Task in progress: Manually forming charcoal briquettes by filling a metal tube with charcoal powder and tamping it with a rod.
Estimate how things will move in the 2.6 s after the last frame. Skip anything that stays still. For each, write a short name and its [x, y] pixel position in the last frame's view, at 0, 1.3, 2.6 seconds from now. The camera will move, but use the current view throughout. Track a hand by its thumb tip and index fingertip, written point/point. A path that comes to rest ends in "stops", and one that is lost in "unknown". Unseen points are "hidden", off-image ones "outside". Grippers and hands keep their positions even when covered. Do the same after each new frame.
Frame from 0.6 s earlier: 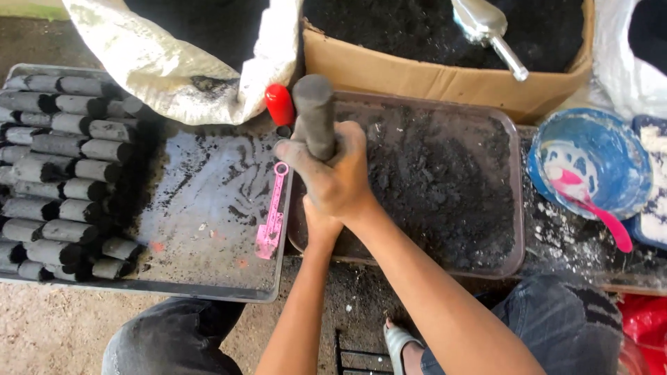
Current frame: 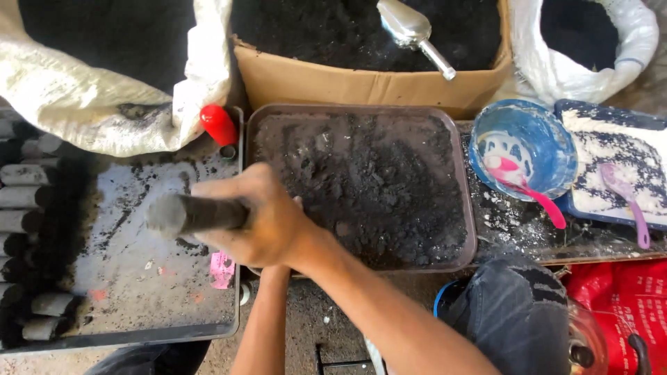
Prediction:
long dark tamping rod: [208, 214] [495, 194] [539, 200]
short metal tube: hidden [266, 227] [284, 217]
left hand: [298, 197]/[296, 194] [289, 225]/[262, 207] [295, 230]/[277, 230]
right hand: [191, 233]/[204, 242] [521, 147]/[521, 189] [521, 178]/[527, 205]

